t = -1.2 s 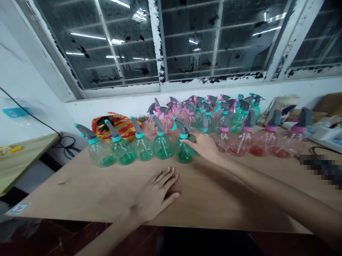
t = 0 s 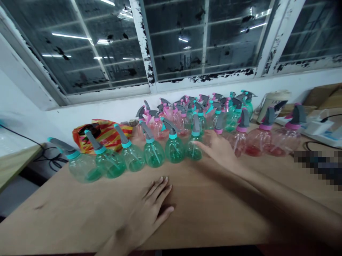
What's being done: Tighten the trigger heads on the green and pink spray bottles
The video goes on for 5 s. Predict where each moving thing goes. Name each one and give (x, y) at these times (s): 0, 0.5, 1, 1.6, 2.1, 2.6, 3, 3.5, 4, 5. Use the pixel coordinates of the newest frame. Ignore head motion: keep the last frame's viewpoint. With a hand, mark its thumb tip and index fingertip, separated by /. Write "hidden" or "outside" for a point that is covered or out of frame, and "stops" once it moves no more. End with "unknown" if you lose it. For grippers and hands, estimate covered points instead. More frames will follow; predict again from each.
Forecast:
green spray bottle: (195, 145) (199, 151) (225, 181) (243, 183) (229, 167) (216, 157) (217, 157) (216, 155) (216, 155) (217, 157)
left hand: (171, 209)/(173, 186) (181, 194)/(179, 179) (231, 205)/(211, 163) (256, 219)/(226, 166) (211, 198)/(203, 167) (210, 190)/(199, 167) (209, 189)/(200, 168) (207, 187)/(199, 170) stops
right hand: (194, 141)/(205, 132) (194, 146)/(199, 142) (235, 188)/(218, 167) (227, 161)/(218, 153) (213, 152)/(204, 146) (205, 145)/(197, 138) (207, 145)/(206, 146) (206, 144)/(199, 136) (204, 146)/(197, 132) (206, 149)/(202, 147)

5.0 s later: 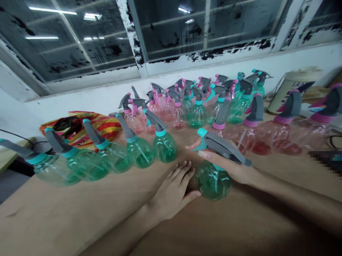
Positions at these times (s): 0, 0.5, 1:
right hand: (199, 156)/(195, 152) (199, 157)/(190, 145) (199, 155)/(194, 150)

